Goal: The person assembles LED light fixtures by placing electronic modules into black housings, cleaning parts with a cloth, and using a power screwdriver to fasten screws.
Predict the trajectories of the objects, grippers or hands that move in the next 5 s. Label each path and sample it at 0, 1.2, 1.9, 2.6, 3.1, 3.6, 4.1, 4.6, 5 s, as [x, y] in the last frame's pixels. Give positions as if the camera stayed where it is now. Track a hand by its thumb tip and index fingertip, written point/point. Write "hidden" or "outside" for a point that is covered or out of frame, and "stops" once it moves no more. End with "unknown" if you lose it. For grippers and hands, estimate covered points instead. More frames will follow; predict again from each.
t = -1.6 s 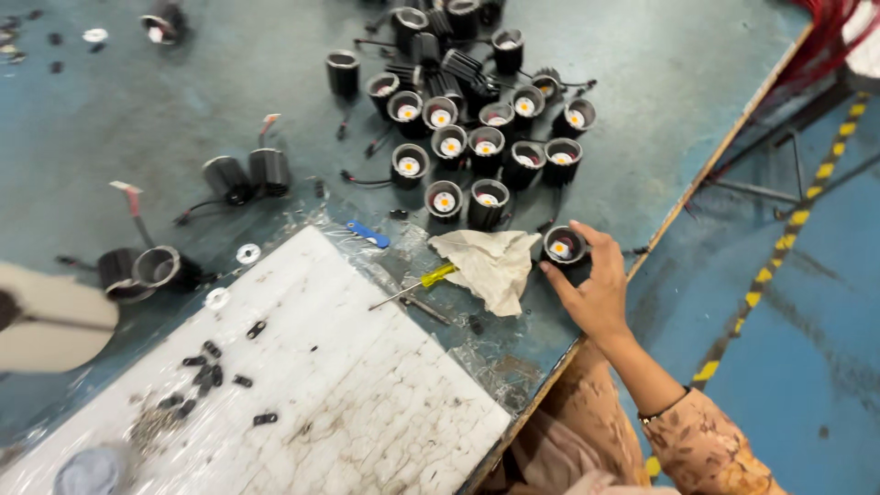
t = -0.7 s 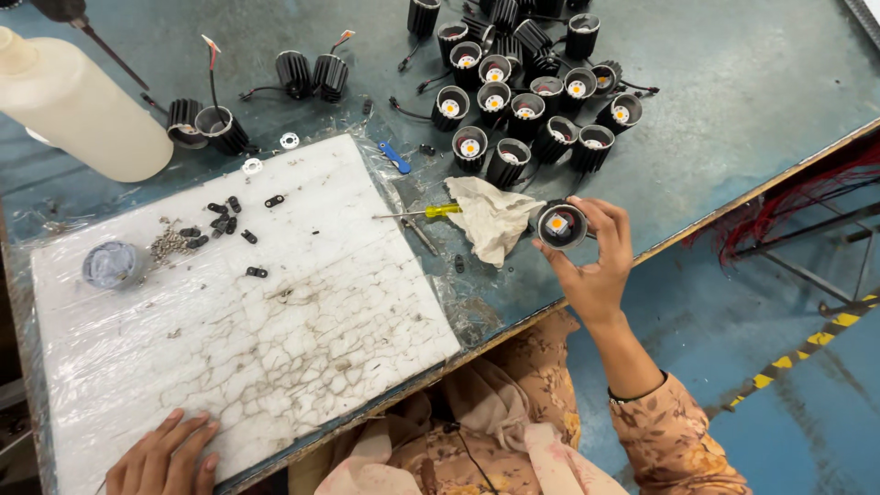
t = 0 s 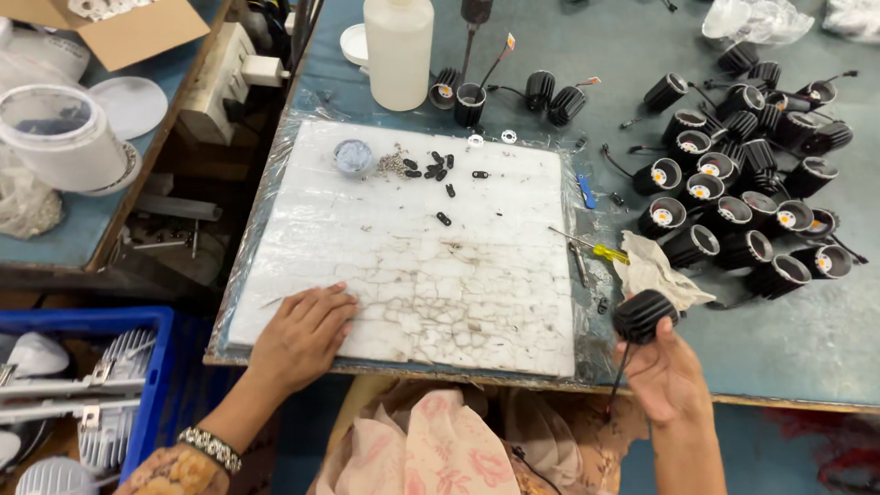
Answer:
black LED housing with cable: [643, 316] [574, 232] [506, 347] [492, 349] [501, 364] [504, 366] [495, 340] [538, 299] [526, 299]
left hand: [346, 325]/[355, 304] [315, 297]/[329, 288] [532, 383]/[518, 320] [507, 376]/[496, 317] [512, 392]/[507, 331] [513, 391]/[511, 334] [517, 364]/[511, 318] [479, 151]/[476, 113] [449, 65]/[459, 54]
right hand: [667, 323]/[643, 305] [557, 257]/[592, 197] [506, 360]/[545, 309] [502, 368]/[499, 351] [502, 377]/[504, 373] [503, 378]/[502, 374] [504, 373]/[506, 360] [513, 318]/[545, 279] [502, 318]/[529, 277]

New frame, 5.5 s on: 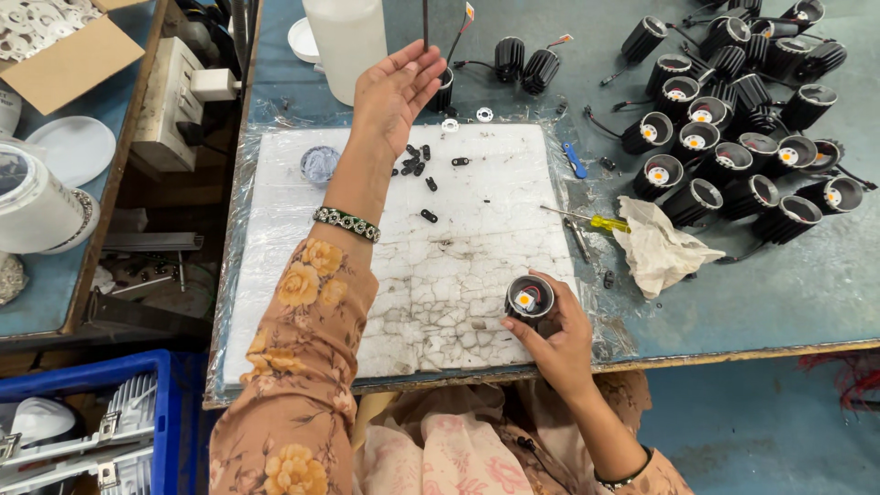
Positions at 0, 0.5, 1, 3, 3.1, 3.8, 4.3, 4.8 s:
black LED housing with cable: [529, 301] [540, 295] [541, 308] [738, 269] stops
crumpled off-white cloth: [660, 247] [660, 247] [660, 247] [654, 241] [656, 241] [477, 215] [486, 218] [603, 266]
green power screwdriver: [425, 14] [425, 14] [425, 14] hidden [459, 48] [440, 4] [505, 16] outside
left hand: [412, 64]/[422, 46] [492, 155]/[503, 145] [469, 263]/[475, 244] unknown
right hand: [506, 320]/[532, 274] [517, 316]/[542, 273] [517, 326]/[545, 284] [638, 274]/[670, 263] [645, 270]/[681, 254] [498, 185]/[480, 178] [505, 198]/[526, 215] [627, 276]/[641, 240]

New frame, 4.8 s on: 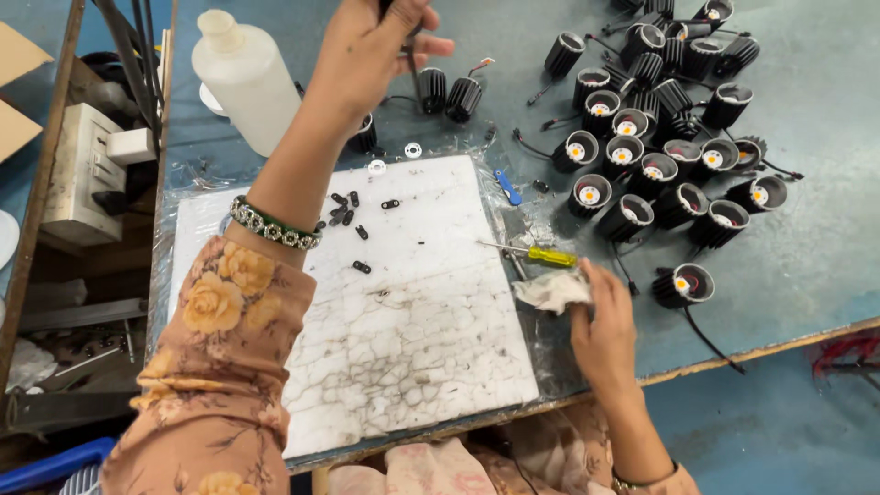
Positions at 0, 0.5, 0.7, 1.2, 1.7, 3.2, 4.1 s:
crumpled off-white cloth: [554, 290] [567, 282] [566, 283] [568, 281] [560, 288] [558, 308] [558, 308]
green power screwdriver: [400, 14] outside stops
black housing with loose LED chip: [469, 95] [469, 95] [469, 95] [469, 95] [473, 110] [357, 343] [363, 336]
black LED housing with cable: [627, 217] [627, 217] [627, 217] [627, 217] [627, 217] [615, 222] [608, 217]
left hand: outside/[424, 12] [401, 41]/[398, 26] [457, 43]/[435, 22] [484, 93]/[463, 74] [477, 122]/[457, 103] [341, 370]/[360, 322] [346, 354]/[359, 318]
right hand: [578, 300]/[586, 262] [582, 291]/[593, 265] [581, 291]/[589, 267] [581, 293]/[595, 271] [570, 288]/[577, 268] [547, 226]/[553, 189] [434, 346]/[415, 356]

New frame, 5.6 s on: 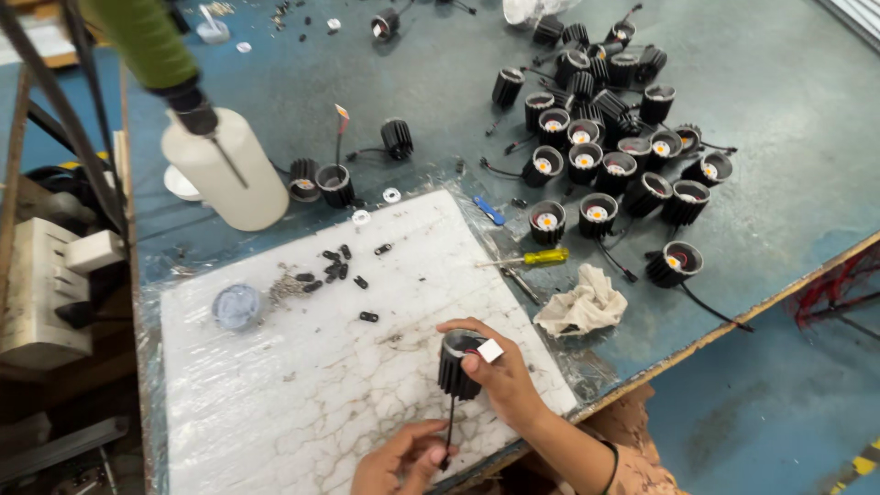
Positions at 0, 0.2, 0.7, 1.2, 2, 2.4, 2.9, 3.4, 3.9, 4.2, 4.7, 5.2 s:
black housing with loose LED chip: [462, 363] [443, 382] [426, 412] [437, 386] [444, 391] [450, 385] [451, 396] [457, 400] [457, 392] [450, 392] [435, 384] [433, 385]
left hand: [443, 448]/[441, 427] [458, 466]/[459, 451] [389, 470]/[390, 421] [442, 410]/[438, 386] [420, 387]/[453, 369] [451, 380]/[443, 365] [465, 398]/[447, 376] [450, 388]/[442, 379] [451, 369]/[453, 348] [443, 371]/[448, 349] [432, 362]/[432, 349] [422, 358]/[420, 348]
right hand: [469, 359]/[443, 333] [449, 392]/[430, 335] [430, 446]/[416, 360] [437, 423]/[434, 326] [453, 381]/[453, 374] [461, 377]/[469, 371] [456, 387]/[464, 378] [468, 384]/[473, 371] [461, 376]/[470, 358] [467, 370]/[467, 350] [446, 372]/[456, 345] [443, 363]/[441, 331]

